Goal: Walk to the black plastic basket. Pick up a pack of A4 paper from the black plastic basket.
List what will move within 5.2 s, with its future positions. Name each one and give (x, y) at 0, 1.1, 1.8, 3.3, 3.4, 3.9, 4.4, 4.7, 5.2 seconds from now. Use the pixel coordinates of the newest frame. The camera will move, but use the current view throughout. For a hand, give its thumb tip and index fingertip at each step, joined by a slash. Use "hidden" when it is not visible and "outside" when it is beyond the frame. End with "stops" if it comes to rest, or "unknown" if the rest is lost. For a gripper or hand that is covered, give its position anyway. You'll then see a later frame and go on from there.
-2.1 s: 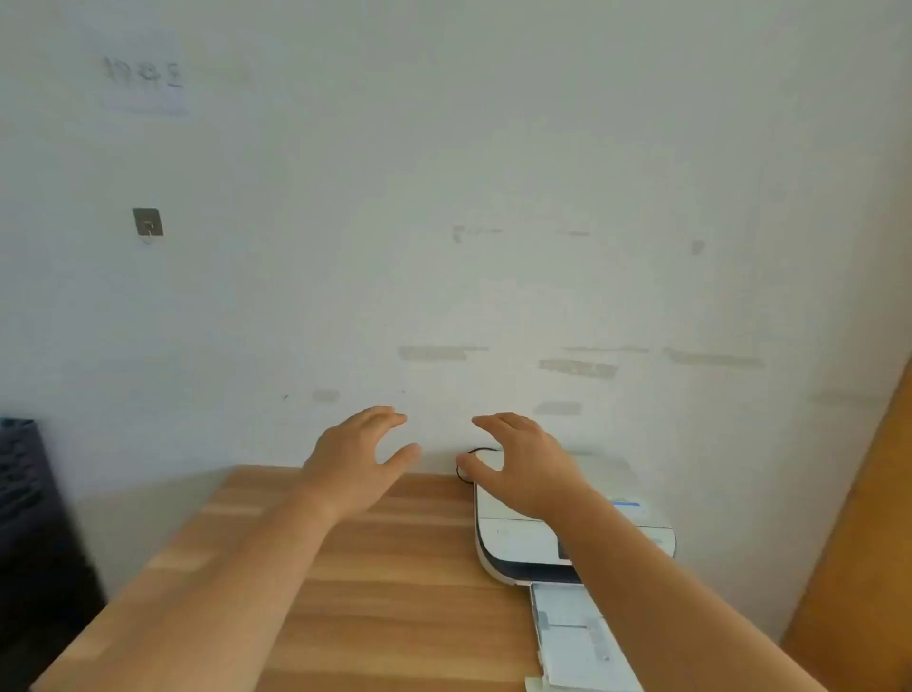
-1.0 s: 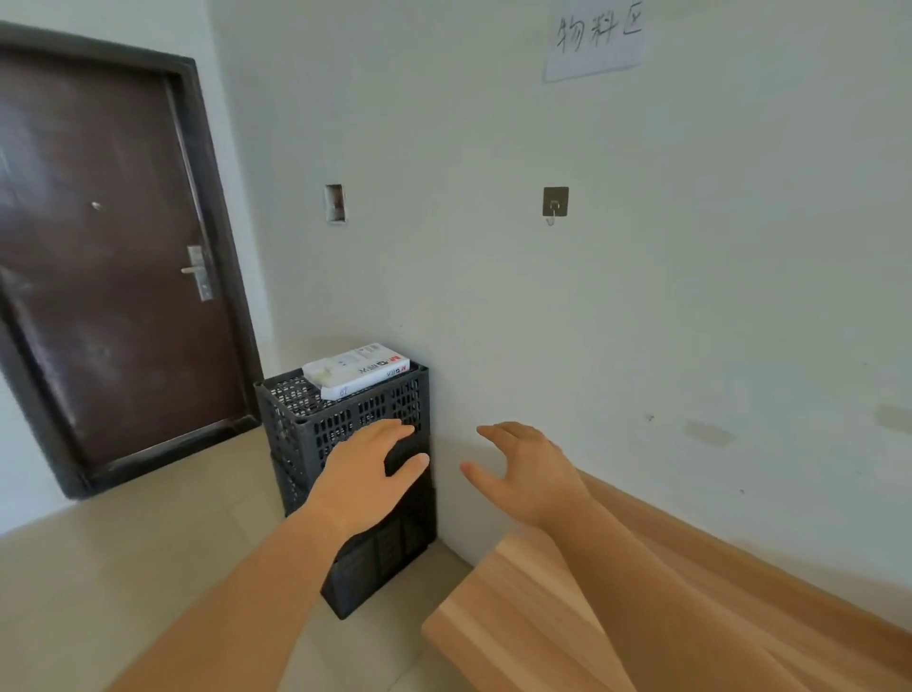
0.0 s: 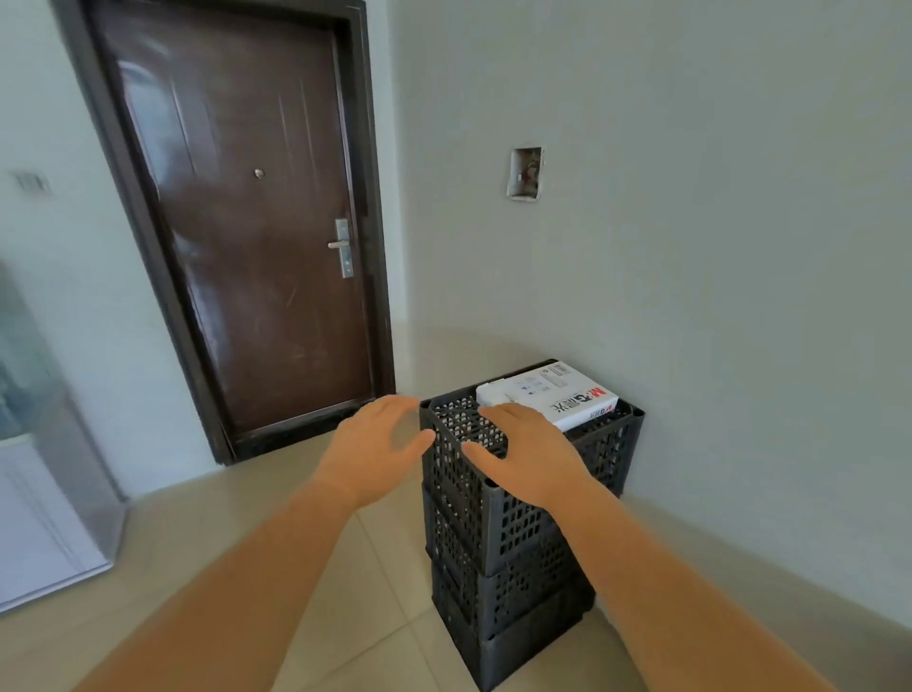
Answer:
left hand: (429, 428)/(418, 396) (435, 325)/(445, 316) (496, 344)/(512, 338) (500, 378)/(512, 374) (499, 378)/(512, 374) (503, 376)/(516, 372) (499, 389)/(514, 384) (497, 403)/(516, 393) (491, 415)/(516, 399)
right hand: (467, 438)/(481, 403) (448, 330)/(469, 321) (501, 356)/(528, 357) (521, 410)/(522, 416) (521, 407)/(520, 410) (493, 410)/(493, 413) (473, 431)/(473, 434) (503, 421)/(524, 412) (512, 445)/(533, 426)

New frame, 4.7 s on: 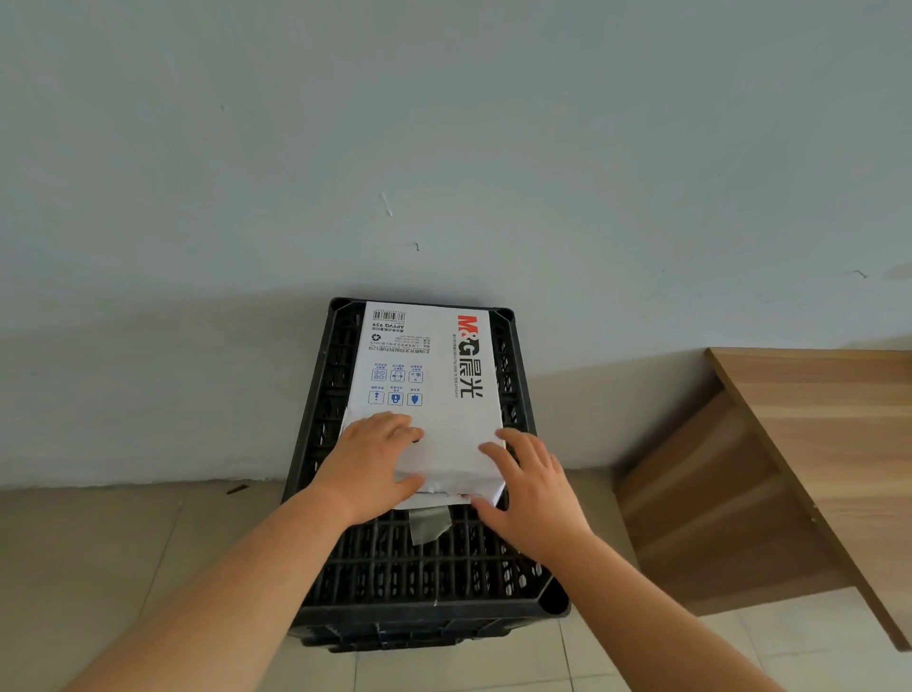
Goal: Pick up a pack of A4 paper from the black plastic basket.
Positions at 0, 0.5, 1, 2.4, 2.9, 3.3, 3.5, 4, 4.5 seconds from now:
white A4 paper sheet: hidden hidden hidden hidden hidden (425, 474) (424, 478) (422, 494) (429, 527)
left hand: (427, 473)/(423, 423) (428, 496)/(430, 431) (427, 510)/(432, 453) (401, 464)/(405, 451) (396, 456)/(402, 456) (379, 466)/(405, 445) (358, 531)/(390, 489) (369, 552)/(394, 513) (395, 561)/(391, 561)
right hand: (476, 497)/(482, 449) (507, 510)/(500, 455) (505, 508)/(505, 464) (446, 436)/(458, 390) (446, 437)/(460, 389) (445, 441)/(459, 391) (446, 458)/(453, 401) (482, 460)/(494, 438) (496, 527)/(498, 501)

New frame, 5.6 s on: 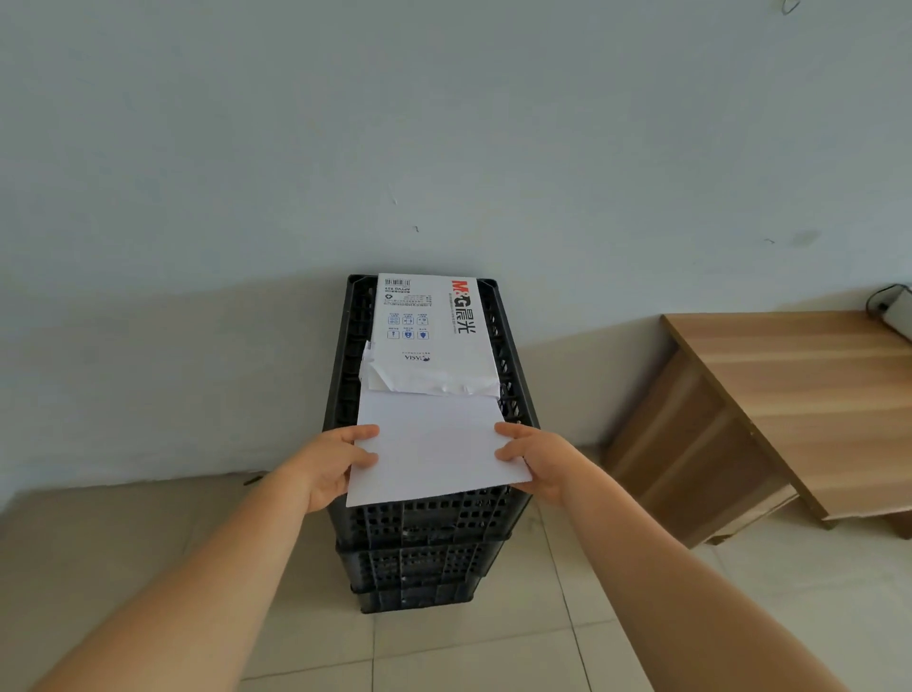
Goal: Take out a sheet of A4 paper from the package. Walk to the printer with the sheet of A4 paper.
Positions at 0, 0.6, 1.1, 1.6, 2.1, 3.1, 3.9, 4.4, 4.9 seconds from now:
white A4 paper sheet: (435, 439) (473, 535) (607, 416) (700, 405) outside outside outside outside outside
left hand: (373, 462)/(379, 433) (378, 538)/(385, 472) (498, 472)/(515, 377) (631, 381)/(632, 330) (883, 429)/(887, 382) outside outside outside outside
right hand: (495, 459)/(488, 432) (566, 536)/(544, 479) (704, 459)/(700, 381) (789, 430)/(803, 379) outside outside outside outside outside

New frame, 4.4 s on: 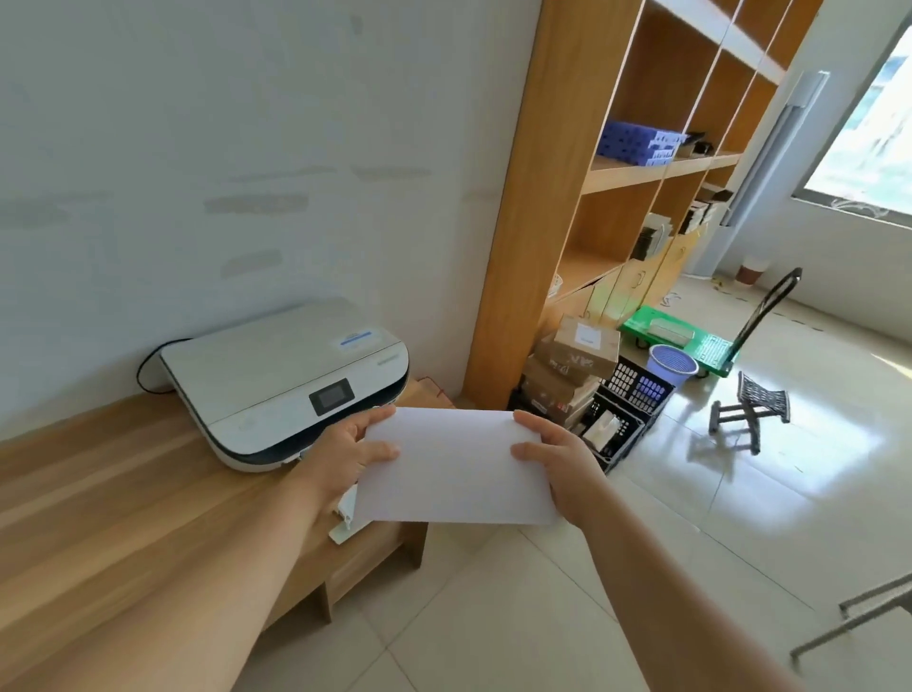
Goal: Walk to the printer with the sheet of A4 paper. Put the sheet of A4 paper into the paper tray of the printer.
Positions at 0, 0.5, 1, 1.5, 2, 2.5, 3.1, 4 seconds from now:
white A4 paper sheet: (455, 464) (412, 416) (411, 485) (401, 475) (394, 474) (386, 468) (367, 450) (368, 451)
left hand: (398, 444)/(396, 406) (369, 414)/(351, 385) (389, 514)/(375, 499) (379, 509)/(366, 498) (376, 511)/(365, 500) (368, 505)/(357, 493) (333, 489)/(324, 473) (339, 477)/(326, 472)
right hand: (512, 450)/(511, 416) (457, 389)/(445, 365) (457, 462)/(436, 451) (450, 460)/(433, 451) (438, 458)/(427, 450) (437, 454)/(421, 444) (408, 430)/(391, 424) (405, 425)/(393, 416)

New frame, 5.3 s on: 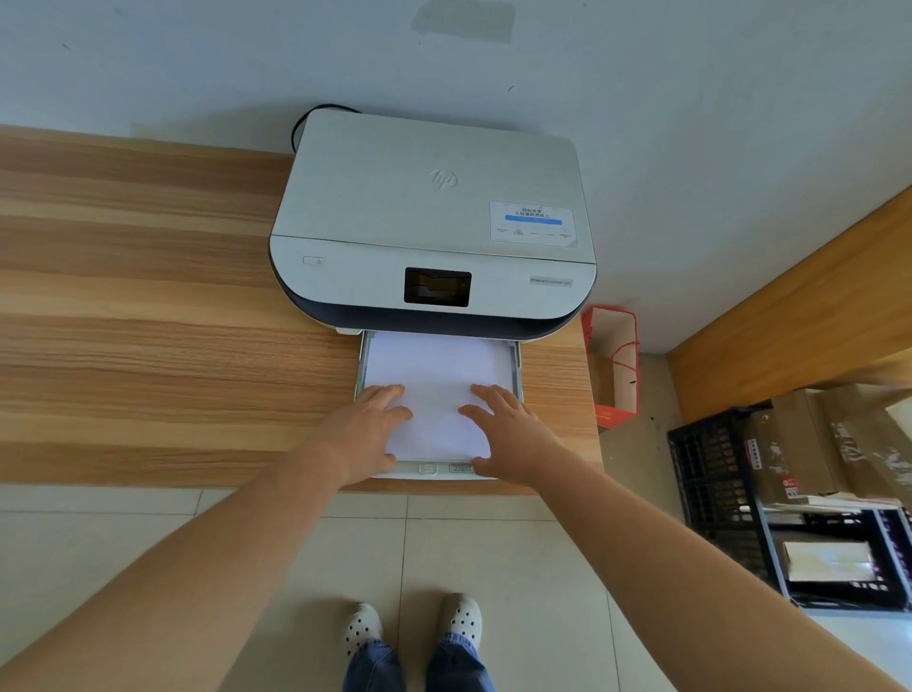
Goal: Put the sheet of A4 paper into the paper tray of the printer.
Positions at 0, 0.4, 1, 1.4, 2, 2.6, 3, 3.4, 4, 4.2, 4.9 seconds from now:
printer paper tray: (439, 411) (439, 411) (439, 411) (439, 411) (439, 411) (439, 411) (443, 385) (445, 383) (444, 385) stops
left hand: (396, 449)/(414, 401) (398, 450)/(417, 400) (397, 453)/(419, 400) (397, 451)/(428, 403) (396, 451)/(426, 403) (348, 368)/(330, 363) (372, 365)/(358, 379) (364, 365)/(358, 382) (365, 364)/(359, 380) stops
right hand: (473, 459)/(461, 401) (468, 460)/(457, 397) (468, 463)/(455, 395) (460, 457)/(455, 394) (475, 455)/(468, 409) (528, 376)/(529, 391) (525, 377)/(522, 389) stops

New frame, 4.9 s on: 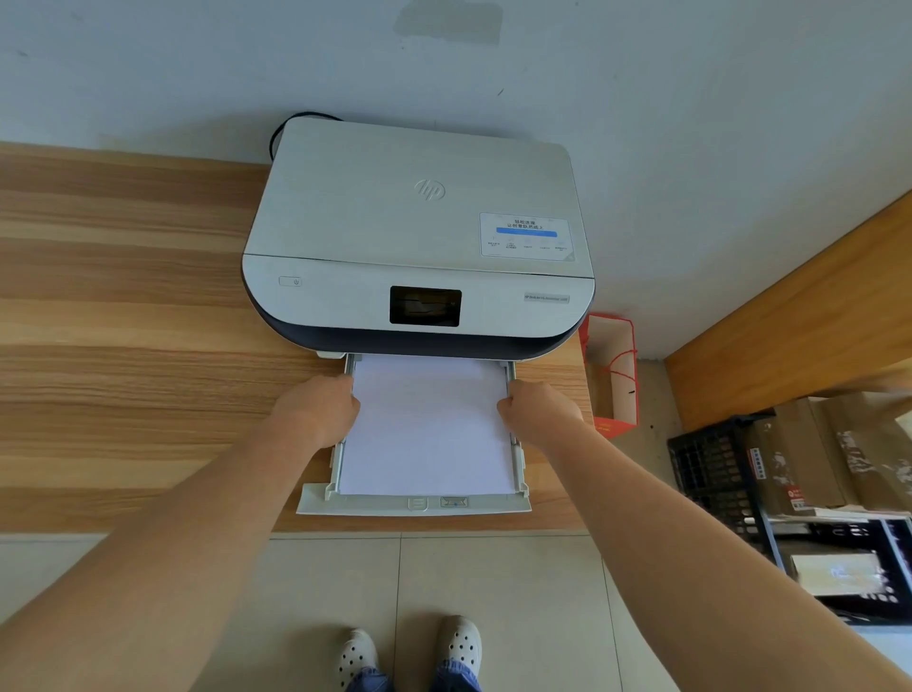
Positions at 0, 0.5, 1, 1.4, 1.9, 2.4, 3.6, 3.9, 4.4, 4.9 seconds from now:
printer paper tray: (428, 438) (429, 437) (429, 440) (429, 438) (429, 426) (422, 404) (421, 367) (424, 363) stops
left hand: (347, 393)/(347, 401) (365, 391)/(352, 390) (413, 496)/(404, 453) (390, 514)/(385, 448) (386, 499)/(376, 440) (384, 442)/(374, 381) (373, 373)/(378, 309) (366, 366)/(380, 308) (359, 351)/(380, 304) (387, 374)/(378, 313)
right hand: (520, 405)/(515, 408) (497, 398)/(515, 403) (445, 510)/(456, 459) (456, 515)/(463, 453) (459, 489)/(464, 428) (453, 439)/(460, 372) (467, 374)/(466, 308) (474, 369)/(464, 307) (481, 357)/(466, 311) (466, 376)/(466, 314)

